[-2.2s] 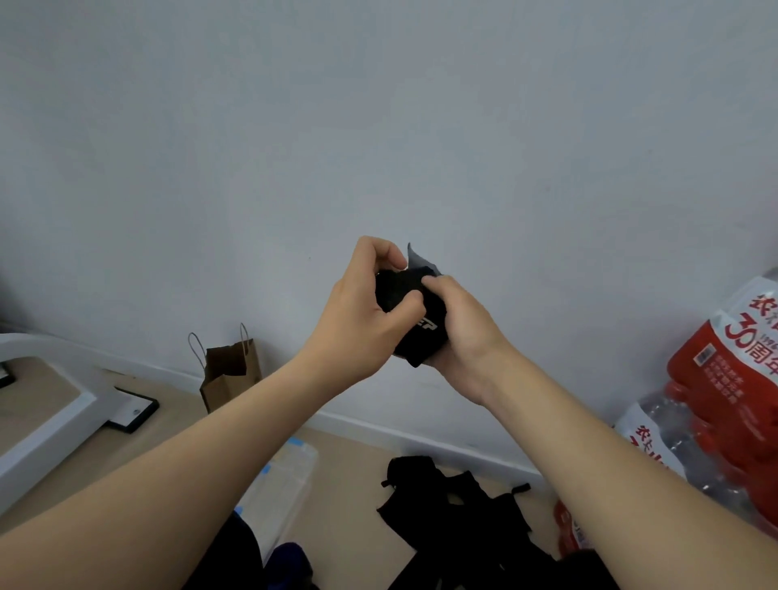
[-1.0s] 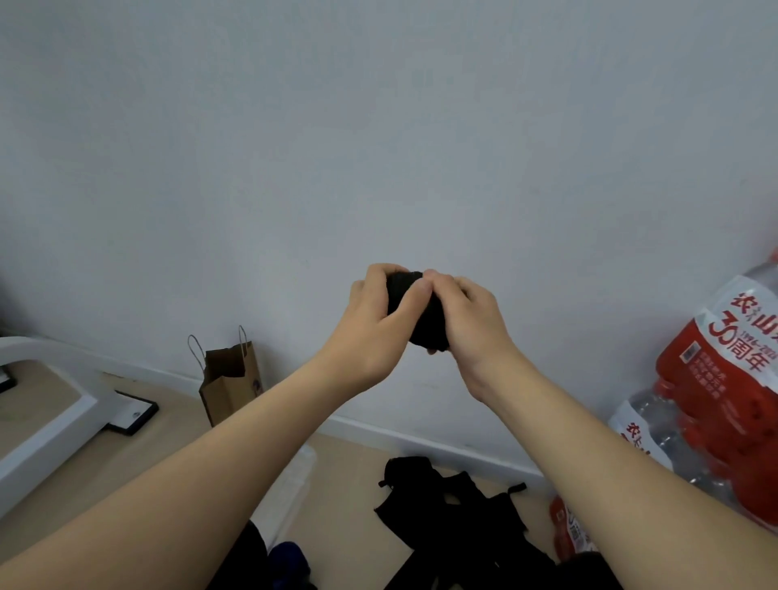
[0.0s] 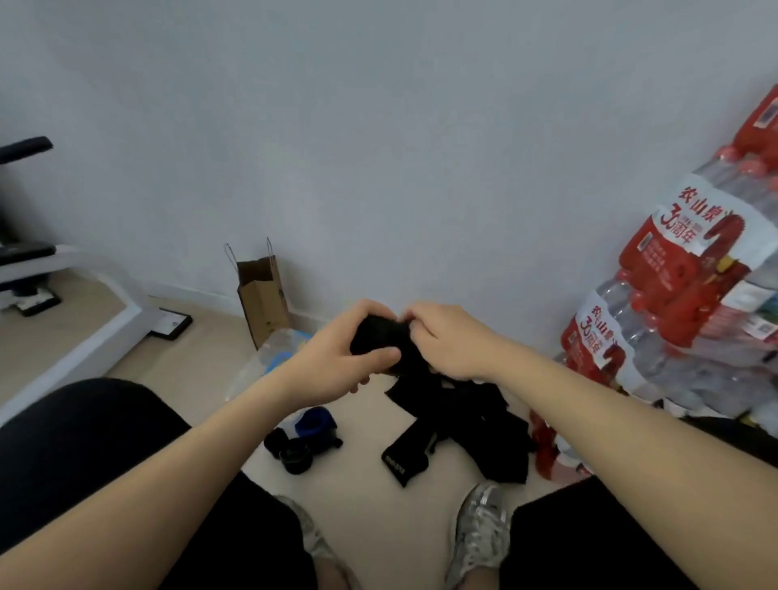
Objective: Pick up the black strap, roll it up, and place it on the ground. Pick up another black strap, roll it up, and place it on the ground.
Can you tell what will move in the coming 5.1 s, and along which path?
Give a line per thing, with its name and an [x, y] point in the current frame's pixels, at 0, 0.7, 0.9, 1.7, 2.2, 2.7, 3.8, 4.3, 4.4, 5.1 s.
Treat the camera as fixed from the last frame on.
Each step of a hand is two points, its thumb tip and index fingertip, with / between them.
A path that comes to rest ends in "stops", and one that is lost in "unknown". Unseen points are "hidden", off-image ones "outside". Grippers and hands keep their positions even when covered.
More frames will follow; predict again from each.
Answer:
rolled black strap with white logo: [383, 341] [334, 467] [332, 466] stops
long black strap with yellow lettering: [417, 443] [417, 443] [417, 443] [417, 442] [420, 497] [434, 502] [440, 508] stops
bunch of loose black straps: [468, 414] [468, 414] [468, 414] [468, 414] [468, 414] [468, 414] [450, 407] [452, 402] [452, 402] [429, 414]
left hand: [395, 347]/[392, 322] [332, 471]/[342, 444] [325, 473]/[337, 450] [412, 428]/[409, 437] [412, 510]/[427, 509] [374, 490]/[366, 490] [391, 505]/[392, 492] [414, 458]/[416, 454] [421, 430]/[428, 427] [427, 456]/[435, 440]
right hand: [413, 320]/[400, 328] [440, 463]/[442, 476] [422, 470]/[426, 473] [417, 450]/[420, 448] [462, 446]/[449, 453] [520, 483]/[545, 480] [477, 439]/[487, 440] [503, 395]/[503, 392] [503, 387]/[503, 381] [450, 447]/[464, 437]

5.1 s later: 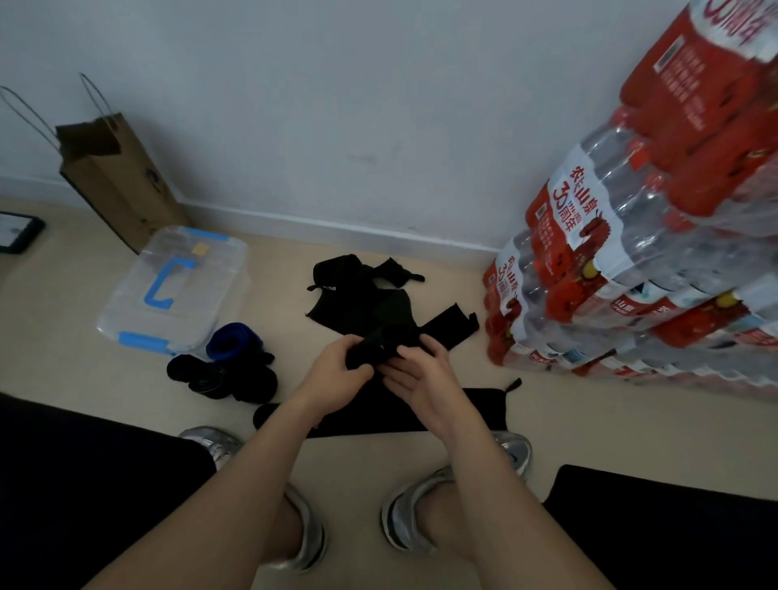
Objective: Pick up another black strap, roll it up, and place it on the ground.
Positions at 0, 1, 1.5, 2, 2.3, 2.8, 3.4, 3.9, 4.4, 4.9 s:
long black strap with yellow lettering: [389, 414] [389, 414] [389, 414] [389, 414] [389, 414] [389, 414] [389, 414] [394, 408] [397, 413] [372, 402]
long black strap with yellow lettering: [444, 328] [408, 331] [409, 331] [477, 273] [449, 256] [443, 340] [431, 442] [390, 506] [396, 495] [395, 481]
bunch of loose black straps: [368, 319] [362, 322] [363, 322] [350, 317] [354, 321] [352, 328] stops
left hand: [368, 367]/[377, 348] [362, 360]/[378, 331] [374, 342]/[379, 334] [332, 263]/[331, 284] [356, 265]/[352, 256] [391, 287]/[402, 297] [374, 397]/[349, 397] [314, 412]/[312, 407] [305, 426]/[298, 415] [345, 409]/[342, 386]
right hand: [395, 354]/[412, 339] [403, 352]/[419, 334] [408, 333]/[417, 339] [495, 248]/[499, 237] [454, 237]/[444, 216] [413, 303]/[395, 283] [389, 408]/[391, 421] [364, 485]/[368, 477] [377, 444]/[382, 454] [370, 398]/[357, 377]

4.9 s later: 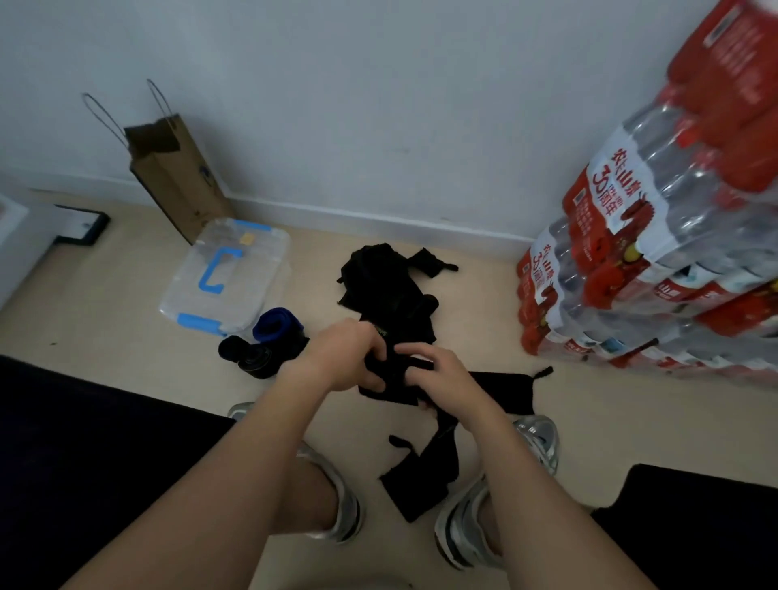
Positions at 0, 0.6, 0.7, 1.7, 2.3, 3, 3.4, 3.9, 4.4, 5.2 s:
long black strap with yellow lettering: [407, 383] [379, 301] [379, 269] [366, 166] [386, 127] [386, 137] [393, 119] [434, 104] [475, 123] [532, 172]
long black strap with yellow lettering: [432, 456] [470, 365] [482, 308] [453, 40] [442, 69] [450, 20] outside [386, 92] [368, 112] [452, 135]
left hand: [384, 386]/[380, 365] [364, 148]/[362, 161] [341, 72]/[355, 94] [425, 36]/[424, 54] outside outside outside outside outside [470, 19]/[510, 25]
right hand: [407, 377]/[394, 357] [389, 260]/[416, 288] [386, 190]/[427, 226] outside outside outside outside outside outside/[454, 13] outside/[498, 34]

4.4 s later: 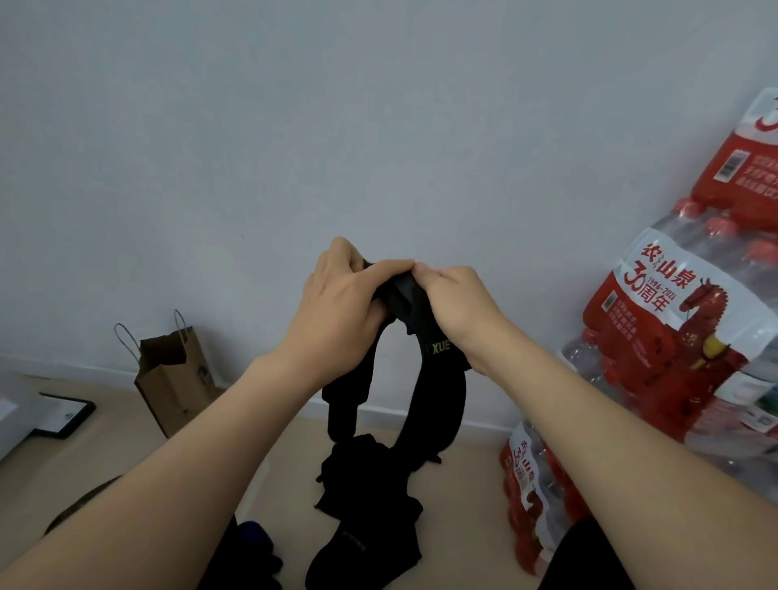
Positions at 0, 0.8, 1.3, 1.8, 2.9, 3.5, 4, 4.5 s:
long black strap with yellow lettering: [438, 377] [493, 431] [560, 375] [480, 431] [443, 379] [441, 359] [436, 352] [443, 361]
long black strap with yellow lettering: [350, 383] [416, 411] [443, 453] [457, 582] [422, 498] [426, 447] [423, 434] [429, 439]
left hand: [387, 295]/[412, 262] [423, 340]/[453, 338] [427, 395]/[421, 416] [459, 491]/[426, 542] [447, 305]/[441, 314] [435, 281]/[439, 285] [433, 274]/[429, 294] [444, 293]/[455, 300]
right hand: [416, 265]/[414, 311] [447, 311]/[446, 337] [580, 318]/[540, 318] [481, 378]/[486, 385] [467, 313]/[465, 322] [453, 291]/[445, 272] [451, 296]/[448, 279] [465, 309]/[462, 295]

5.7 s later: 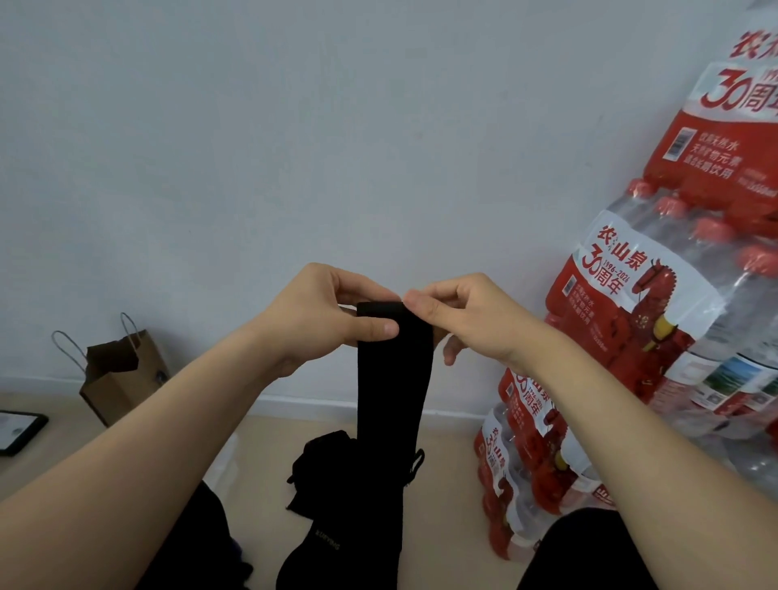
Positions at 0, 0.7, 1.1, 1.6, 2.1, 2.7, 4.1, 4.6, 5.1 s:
long black strap with yellow lettering: [394, 365] [393, 352] [397, 352] [395, 353] [396, 332] [381, 302] [341, 272] [345, 265] [350, 279]
long black strap with yellow lettering: [383, 456] [378, 450] [384, 456] [380, 457] [387, 443] [371, 413] [338, 360] [344, 360] [345, 360]
left hand: [392, 331]/[399, 309] [387, 303]/[394, 291] [388, 303]/[402, 295] [388, 313]/[403, 301] [388, 301]/[400, 278] [376, 279]/[387, 260] [345, 266]/[339, 230] [349, 268]/[345, 231] [344, 298]/[357, 256]
right hand: [406, 299]/[400, 315] [416, 292]/[405, 292] [413, 301]/[403, 292] [408, 291]/[404, 297] [413, 263]/[403, 292] [401, 272]/[396, 267] [350, 304]/[365, 291] [360, 284]/[379, 274] [370, 268]/[367, 268]

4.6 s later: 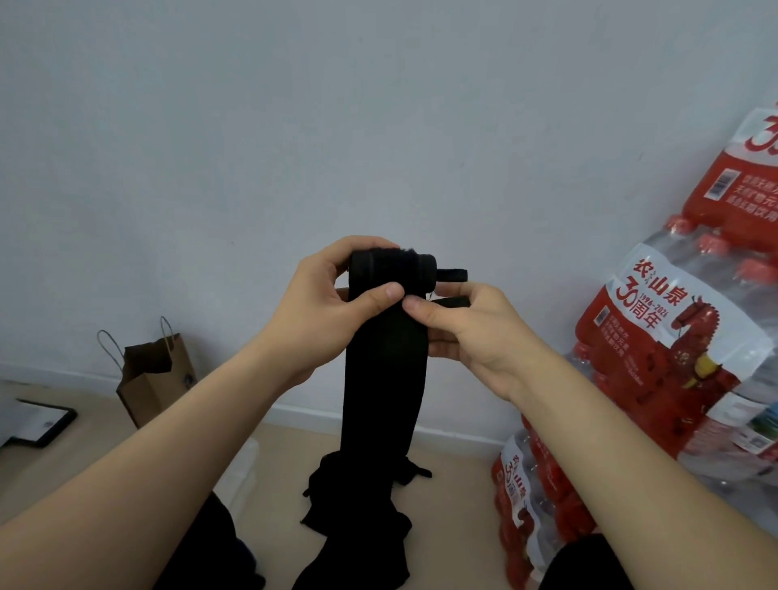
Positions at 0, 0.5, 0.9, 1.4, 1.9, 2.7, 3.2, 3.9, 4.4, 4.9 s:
long black strap with yellow lettering: [390, 286] [395, 299] [399, 297] [403, 302] [405, 308] [406, 294] [402, 305] [407, 303] [405, 300] [381, 289]
long black strap with yellow lettering: [384, 377] [386, 378] [395, 370] [399, 384] [408, 379] [408, 376] [399, 379] [401, 376] [416, 367] [407, 323]
left hand: [396, 289]/[394, 253] [388, 317]/[404, 278] [407, 304]/[402, 292] [414, 292]/[426, 309] [415, 302]/[423, 311] [396, 294]/[399, 282] [402, 305]/[407, 288] [408, 320]/[413, 282] [416, 314]/[403, 280] [387, 301]/[389, 274]
right hand: [404, 305]/[420, 295] [416, 290]/[410, 289] [415, 316]/[421, 278] [423, 317]/[422, 289] [428, 323]/[420, 291] [426, 296]/[409, 287] [421, 293]/[401, 307] [432, 303]/[416, 295] [425, 291]/[415, 290] [418, 316]/[435, 282]

